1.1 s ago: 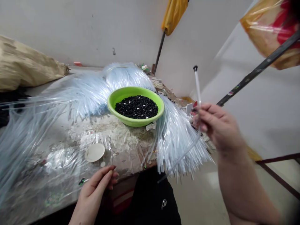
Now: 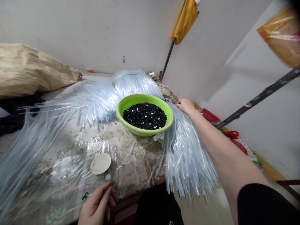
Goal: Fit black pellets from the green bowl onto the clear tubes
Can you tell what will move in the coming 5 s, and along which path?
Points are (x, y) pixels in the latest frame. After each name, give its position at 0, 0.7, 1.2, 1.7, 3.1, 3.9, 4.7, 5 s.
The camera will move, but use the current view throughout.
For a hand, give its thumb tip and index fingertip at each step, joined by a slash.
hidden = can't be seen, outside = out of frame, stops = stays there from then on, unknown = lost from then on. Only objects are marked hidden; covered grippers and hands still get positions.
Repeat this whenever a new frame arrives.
black pellet: hidden hidden (152, 113) (126, 173) (128, 179) (128, 180) (131, 187) (128, 186)
left hand: (113, 189)/(114, 183) (113, 189)/(115, 183) (114, 191)/(116, 185) (124, 188)/(131, 184) (17, 180)/(17, 176) outside (34, 167)/(32, 168) (28, 164)/(31, 164)
right hand: (176, 105)/(176, 105) (149, 114)/(150, 111) (150, 112)/(151, 113) (129, 169)/(129, 173) (132, 178)/(130, 182) (132, 178)/(130, 181) (135, 185)/(134, 189) (132, 184)/(131, 189)

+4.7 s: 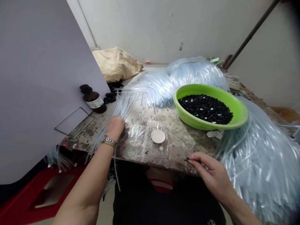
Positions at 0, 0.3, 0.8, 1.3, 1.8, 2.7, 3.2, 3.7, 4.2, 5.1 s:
black pellet: (187, 159) (184, 157) (175, 145) (164, 150) (164, 152) (166, 135) (162, 133) (160, 135) (162, 136) (165, 148)
clear plastic tube: (115, 156) (115, 153) (136, 156) (154, 167) (155, 175) (150, 159) (147, 158) (146, 157) (148, 156) (147, 163)
left hand: (123, 122)/(122, 122) (122, 119)/(123, 120) (142, 140)/(140, 139) (164, 151)/(163, 155) (164, 154)/(162, 157) (155, 151)/(155, 153) (150, 149)/(152, 150) (151, 149)/(151, 149) (153, 149)/(154, 149) (160, 153)/(162, 153)
right hand: (191, 160)/(188, 162) (188, 158)/(186, 161) (179, 146)/(176, 148) (167, 151)/(166, 154) (167, 154)/(165, 155) (168, 135)/(167, 137) (165, 135)/(165, 137) (162, 134)/(162, 136) (164, 136)/(164, 139) (168, 148)/(168, 151)

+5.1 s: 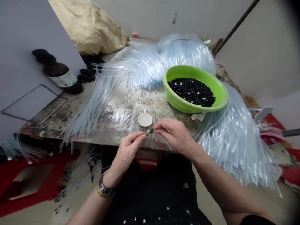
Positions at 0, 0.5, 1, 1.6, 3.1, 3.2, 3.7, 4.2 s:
black pellet: (151, 131) (151, 133) (152, 137) (155, 139) (157, 143) (158, 143) (160, 141) (159, 144)
clear plastic tube: (131, 147) (132, 148) (122, 157) (124, 159) (125, 162) stops
left hand: (146, 136)/(148, 136) (146, 137)/(149, 138) (149, 139)/(152, 141) (151, 141)/(154, 145) (154, 143)/(157, 149) (154, 143)/(157, 149) (157, 144)/(159, 147) (155, 145)/(157, 150)
right hand: (154, 131)/(153, 134) (154, 133)/(154, 136) (157, 135)/(156, 139) (159, 138)/(157, 142) (165, 144)/(162, 150) (165, 143)/(162, 150) (164, 141)/(162, 144) (164, 143)/(163, 149)

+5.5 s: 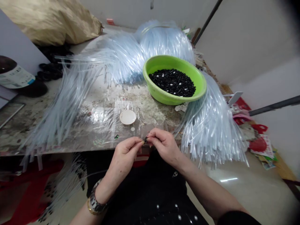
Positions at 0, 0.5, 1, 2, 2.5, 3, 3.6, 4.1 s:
black pellet: (146, 141) (129, 108) (282, 8) hidden hidden hidden hidden hidden
clear plastic tube: (110, 169) (135, 148) (256, 104) hidden hidden hidden hidden hidden
left hand: (142, 143)/(143, 151) (139, 120)/(135, 118) (136, 137)/(133, 132) unknown
right hand: (148, 138)/(148, 143) (131, 159)/(134, 161) (252, 104)/(242, 100) (214, 78)/(213, 80) (183, 81)/(182, 80) unknown

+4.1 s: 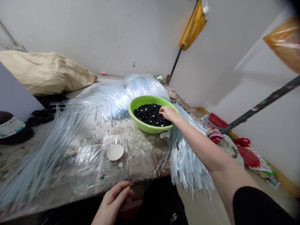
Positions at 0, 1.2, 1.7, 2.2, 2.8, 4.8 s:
white pellet: hidden (131, 178) (137, 178) (139, 180) (138, 179) (121, 150)
left hand: (131, 186)/(132, 185) (119, 170)/(120, 176) (79, 140)/(77, 140) (83, 136)/(79, 133) (38, 173)/(44, 167) unknown
right hand: (160, 113)/(160, 113) (133, 176)/(133, 183) (140, 176)/(140, 182) (142, 177)/(143, 183) (141, 177)/(141, 184) (124, 150)/(123, 153)

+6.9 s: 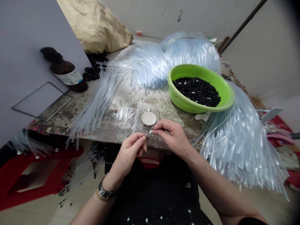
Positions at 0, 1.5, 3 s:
white pellet: (151, 132) (154, 138) (160, 142)
clear plastic tube: (136, 147) (123, 159) (126, 162)
left hand: (146, 137)/(147, 140) (149, 142)/(152, 146) (157, 144)/(160, 150)
right hand: (152, 131)/(153, 133) (156, 137)/(156, 141) (162, 141)/(162, 146)

